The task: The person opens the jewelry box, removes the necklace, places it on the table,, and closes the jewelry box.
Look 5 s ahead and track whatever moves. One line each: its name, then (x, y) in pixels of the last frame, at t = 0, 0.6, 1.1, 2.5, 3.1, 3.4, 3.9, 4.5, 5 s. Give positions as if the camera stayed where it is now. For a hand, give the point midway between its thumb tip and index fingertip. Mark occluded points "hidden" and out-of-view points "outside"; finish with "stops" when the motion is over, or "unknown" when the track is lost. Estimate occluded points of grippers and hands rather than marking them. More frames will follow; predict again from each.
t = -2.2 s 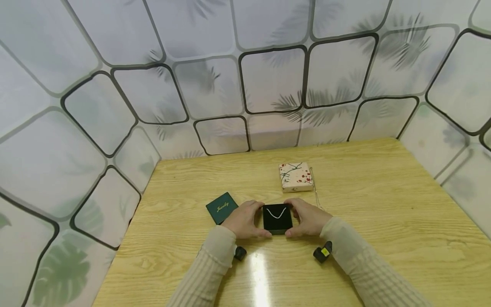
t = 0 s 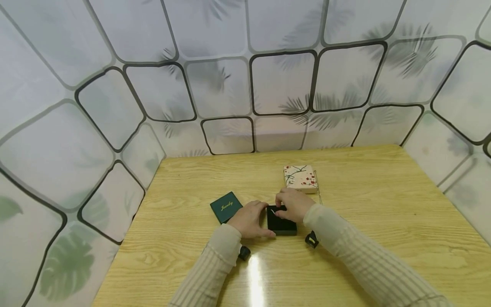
right hand: (276, 212) (278, 215) (281, 216) (279, 204) (277, 205) (279, 205) (280, 207) (279, 206) (276, 202)

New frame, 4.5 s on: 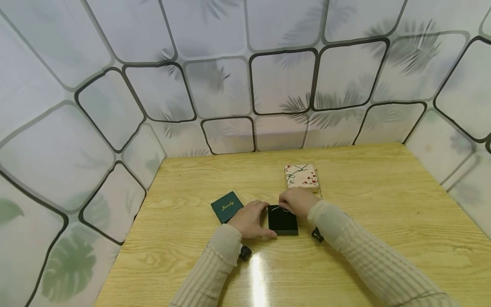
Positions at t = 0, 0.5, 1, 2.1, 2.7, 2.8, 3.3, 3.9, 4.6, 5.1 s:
thin silver chain necklace: (277, 207) (275, 205) (274, 203) (281, 200) (287, 199) (288, 199) (290, 197) (291, 196) (290, 197) (279, 205)
right hand: (280, 206) (276, 202) (276, 199) (282, 197) (287, 196) (288, 196) (291, 194) (296, 193) (292, 194) (281, 201)

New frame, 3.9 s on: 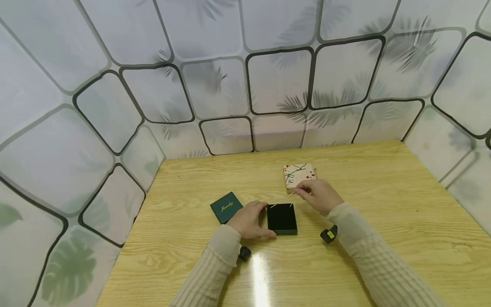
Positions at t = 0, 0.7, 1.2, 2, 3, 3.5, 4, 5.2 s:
thin silver chain necklace: (290, 195) (289, 196) (278, 204) (276, 206) (273, 203) (273, 202) stops
right hand: (294, 192) (290, 193) (280, 201) (277, 205) (273, 199) (273, 197) stops

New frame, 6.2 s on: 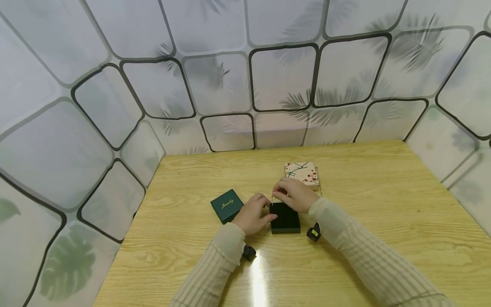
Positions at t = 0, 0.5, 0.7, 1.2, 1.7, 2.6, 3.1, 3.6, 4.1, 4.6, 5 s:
thin silver chain necklace: (272, 198) (272, 198) (272, 198) (270, 197) (269, 196) (272, 196) (282, 194) (290, 196) (298, 195) (299, 193) (299, 191)
right hand: (273, 195) (273, 194) (273, 194) (270, 193) (269, 192) (271, 191) (276, 187) (285, 182) (297, 180) (298, 177) (300, 174)

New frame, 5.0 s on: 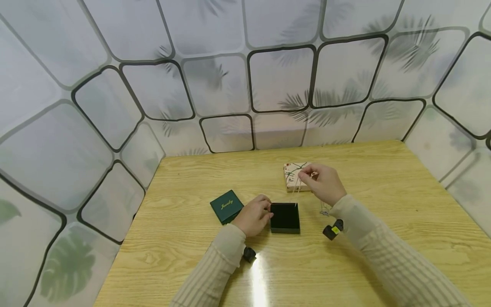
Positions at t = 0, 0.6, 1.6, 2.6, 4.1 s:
dark green jewelry box base with black insert: (285, 218) (285, 218) (285, 218) (283, 219) (257, 219)
thin silver chain necklace: (298, 191) (300, 185) (302, 180) (298, 178) (283, 182)
left hand: (272, 214) (273, 213) (275, 206) (277, 217) (252, 218)
right hand: (298, 174) (304, 170) (308, 157) (301, 153) (285, 156)

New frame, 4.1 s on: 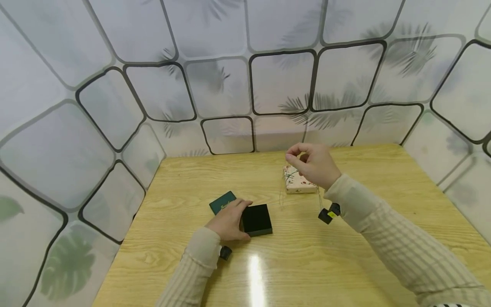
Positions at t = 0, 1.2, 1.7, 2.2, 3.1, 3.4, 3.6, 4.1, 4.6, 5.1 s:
thin silver chain necklace: (283, 182) (276, 191) stops
right hand: (285, 157) (274, 165) (272, 162) (273, 161) (273, 162) (273, 164) (273, 164) (273, 163) (273, 160) (270, 158)

